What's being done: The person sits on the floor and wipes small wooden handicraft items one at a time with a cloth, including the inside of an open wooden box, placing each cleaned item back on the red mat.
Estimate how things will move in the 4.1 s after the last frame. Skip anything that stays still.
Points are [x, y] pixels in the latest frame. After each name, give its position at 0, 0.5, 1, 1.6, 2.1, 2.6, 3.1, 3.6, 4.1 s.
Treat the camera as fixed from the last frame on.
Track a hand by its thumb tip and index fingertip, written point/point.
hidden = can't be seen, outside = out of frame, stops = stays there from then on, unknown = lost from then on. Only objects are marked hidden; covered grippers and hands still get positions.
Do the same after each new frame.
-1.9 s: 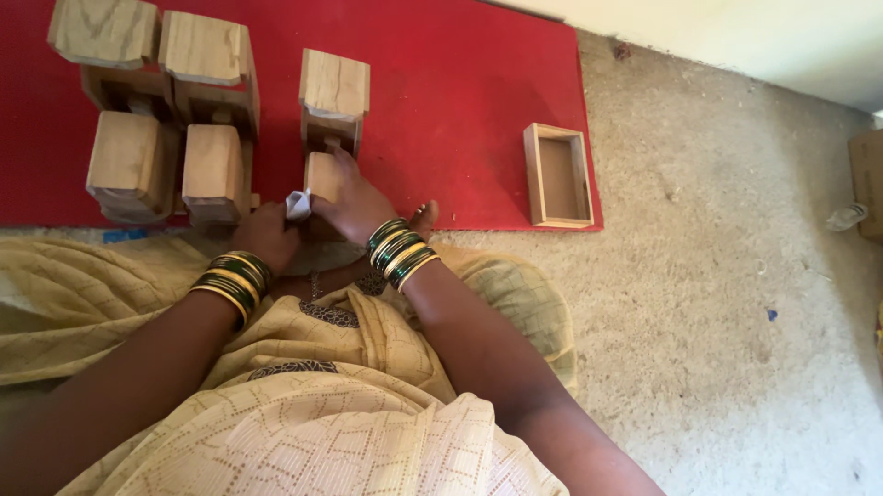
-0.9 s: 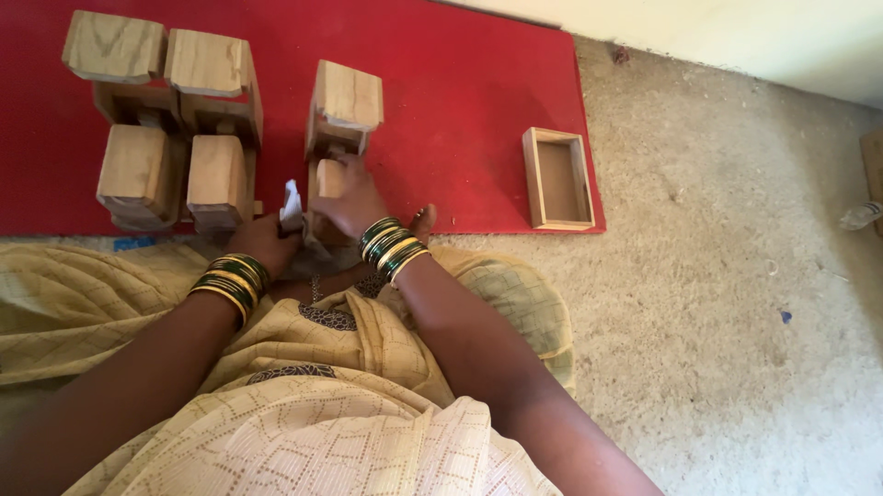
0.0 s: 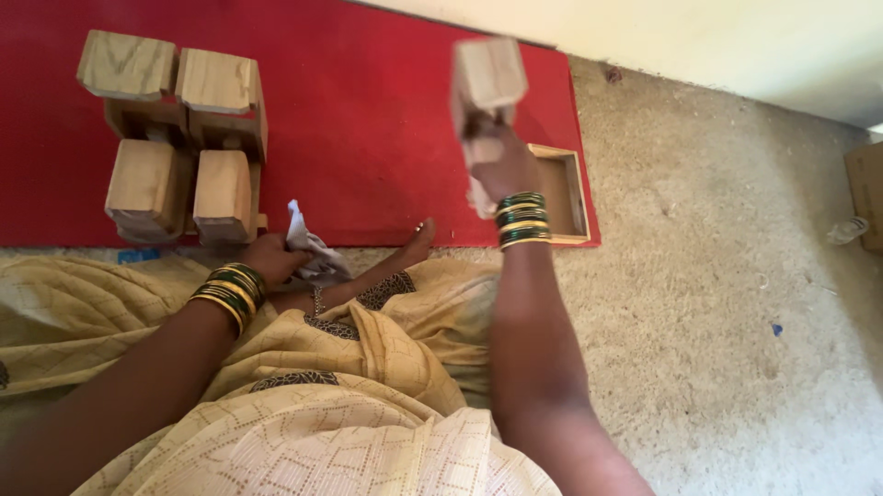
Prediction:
wooden toy tractor: [487, 127] [512, 160] [517, 162] stops
shallow open wooden box: [559, 194] [559, 194] [559, 194] [556, 192] [557, 196] [609, 150] [440, 99] [346, 170] [330, 171]
small white cloth: [312, 249] [313, 253] [314, 255] [313, 254] [308, 253] [309, 252] [310, 247] [295, 225] [305, 220]
left hand: [315, 251]/[313, 255] [313, 255]/[310, 259] [312, 258]/[307, 261] [311, 261]/[304, 262] [308, 261]/[298, 265] [310, 258]/[305, 255] [314, 255]/[313, 247] [307, 241]/[301, 226] [306, 229]/[317, 227]
right hand: [473, 168]/[488, 117] [498, 196]/[513, 171] [502, 196]/[517, 172] [557, 197]/[564, 200] [521, 244]/[531, 239] [592, 182]/[606, 185] [439, 160]/[460, 152] [307, 227]/[312, 209] [335, 236]/[306, 210]

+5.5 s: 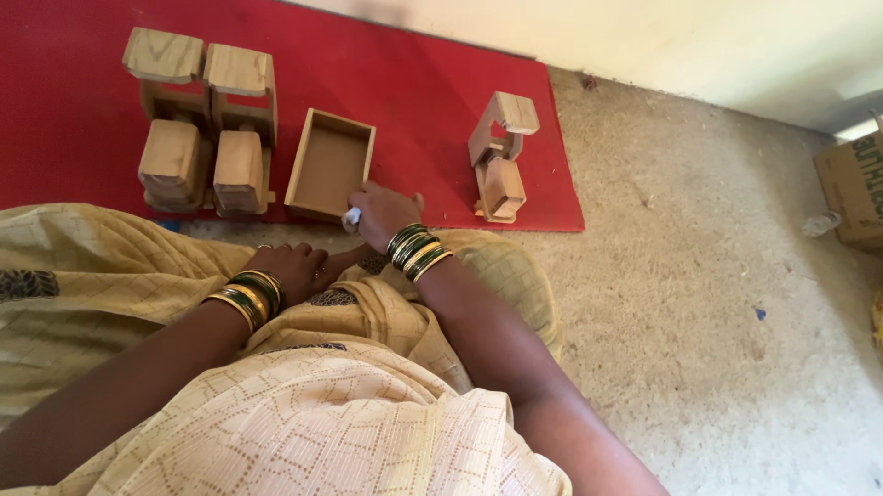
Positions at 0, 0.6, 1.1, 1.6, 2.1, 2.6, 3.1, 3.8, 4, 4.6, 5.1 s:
shallow open wooden box: [331, 165] [331, 164] [330, 169] [331, 166] [332, 165] [339, 168] [340, 169] [314, 181] [326, 185] [331, 195] [338, 203]
small white cloth: [352, 218] [350, 210] [345, 206] [342, 231] [339, 252] [351, 209] [378, 202] [326, 250] [345, 202] [335, 174] [354, 164]
left hand: [333, 277]/[319, 260] [325, 282]/[320, 260] [310, 291]/[309, 266] [300, 330]/[287, 316] [309, 347]/[298, 343] [327, 333]/[324, 342] [294, 235]/[285, 208] [303, 240]/[294, 199] [301, 258]/[297, 206] [289, 271]/[298, 207] [295, 277]/[301, 214]
right hand: [359, 220]/[357, 214] [360, 211]/[355, 203] [347, 204]/[348, 199] [316, 241]/[310, 233] [340, 249]/[337, 246] [328, 231]/[329, 210] [341, 236]/[329, 215] [339, 255]/[323, 242] [357, 207]/[349, 195] [313, 217]/[307, 197] [331, 206]/[321, 176]

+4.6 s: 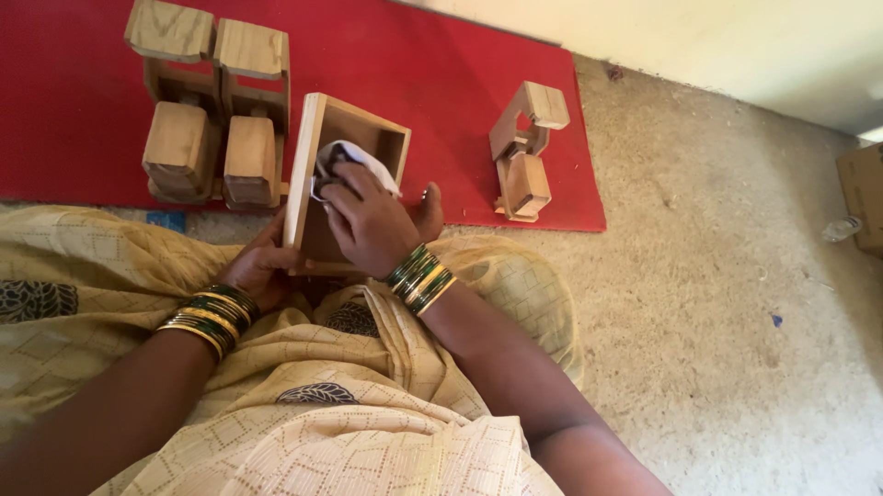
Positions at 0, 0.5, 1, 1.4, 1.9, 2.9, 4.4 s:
small white cloth: [352, 165] [371, 154] [386, 161] [345, 203] [356, 164] [338, 207] [360, 159]
right hand: [328, 211]/[322, 190] [346, 199]/[336, 166] [382, 196]/[375, 162] [349, 221]/[337, 195] [349, 206]/[345, 165] [341, 217]/[334, 193] [366, 210]/[365, 154]

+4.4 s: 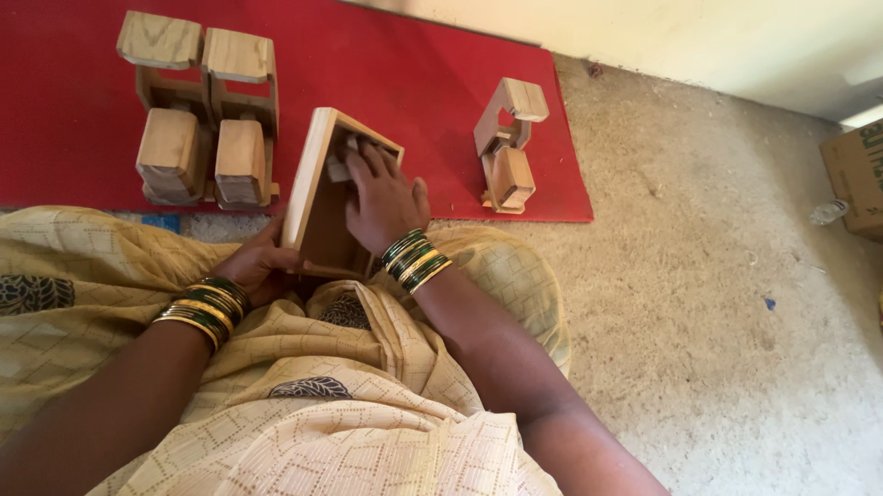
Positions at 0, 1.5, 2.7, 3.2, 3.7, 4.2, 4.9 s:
shallow open wooden box: [341, 194] [314, 174] [316, 175] [323, 175] [350, 203] [345, 194] [351, 208]
small white cloth: [348, 158] [306, 214] [313, 233] [282, 251] [334, 176] [286, 210] [356, 126]
left hand: [299, 269]/[302, 205] [288, 244]/[285, 191] [280, 217]/[291, 197] [272, 213]/[295, 214] [284, 227]/[315, 226] [291, 227]/[320, 228] [310, 241]/[319, 228]
right hand: [356, 207]/[352, 154] [336, 238]/[314, 202] [323, 255]/[319, 237] [308, 265]/[281, 245] [349, 188]/[347, 160] [321, 232]/[296, 205] [361, 172]/[342, 115]

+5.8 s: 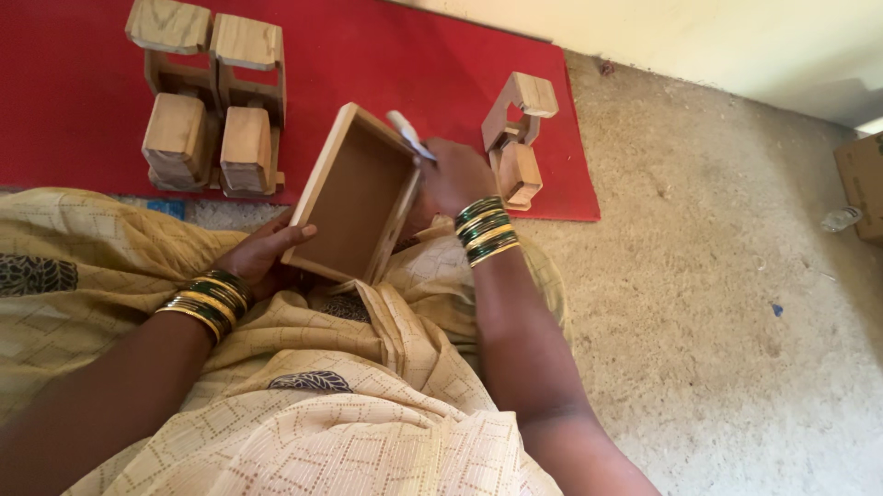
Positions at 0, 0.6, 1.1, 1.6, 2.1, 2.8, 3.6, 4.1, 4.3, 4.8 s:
shallow open wooden box: [356, 196] [346, 184] [327, 167] [349, 183] [343, 179] [338, 172] [351, 183] [318, 188] [321, 192] [315, 203]
small white cloth: [410, 138] [357, 169] [331, 243] [351, 148] [370, 180] [327, 219] [355, 189] [374, 169] [381, 161] [362, 145]
left hand: [312, 228]/[321, 215] [309, 228]/[317, 195] [297, 221]/[298, 188] [306, 241]/[314, 198] [307, 233]/[312, 195] [300, 220]/[309, 193] [235, 183]/[268, 179] [224, 179]/[269, 183] [238, 181]/[281, 188] [236, 181]/[293, 192]
right hand: [420, 158]/[422, 149] [376, 189]/[372, 156] [354, 251]/[339, 234] [329, 211]/[326, 161] [360, 228]/[358, 207] [342, 227]/[327, 195] [356, 165]/[342, 151] [415, 132]/[408, 157] [390, 142]/[397, 153] [362, 168]/[365, 145]

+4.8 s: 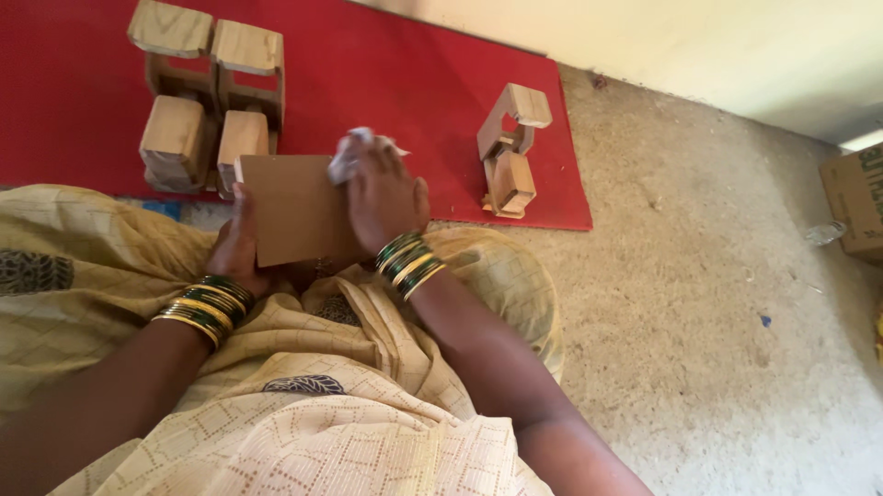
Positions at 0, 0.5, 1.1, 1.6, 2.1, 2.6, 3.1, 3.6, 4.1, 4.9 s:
shallow open wooden box: [310, 208] [335, 220] [315, 209] [295, 171] [587, 106] [555, 180] [551, 191] [553, 185] [547, 175] [547, 175]
small white cloth: [359, 152] [412, 151] [340, 179] [379, 215] [540, 139] [545, 215] [555, 213] [564, 210] [385, 199] [375, 193]
wooden toy tractor: [248, 110] [248, 110] [248, 110] [248, 110] [248, 110] [248, 110] [248, 110] [248, 110] [250, 112] [329, 132]
left hand: [232, 185]/[289, 197] [237, 192]/[276, 205] [287, 248]/[283, 207] [272, 231]/[248, 181] [290, 239]/[303, 226] [299, 245]/[313, 243] [315, 234]/[332, 238] [326, 239]/[337, 229] [286, 197]/[224, 144] [344, 214]/[300, 166]
right hand: [358, 173]/[362, 152] [433, 140]/[410, 143] [351, 182]/[336, 178] [317, 247]/[303, 233] [539, 152]/[549, 142] [543, 221]/[542, 214] [552, 232]/[544, 231] [564, 209]/[557, 207] [388, 205]/[386, 187] [372, 176]/[377, 183]

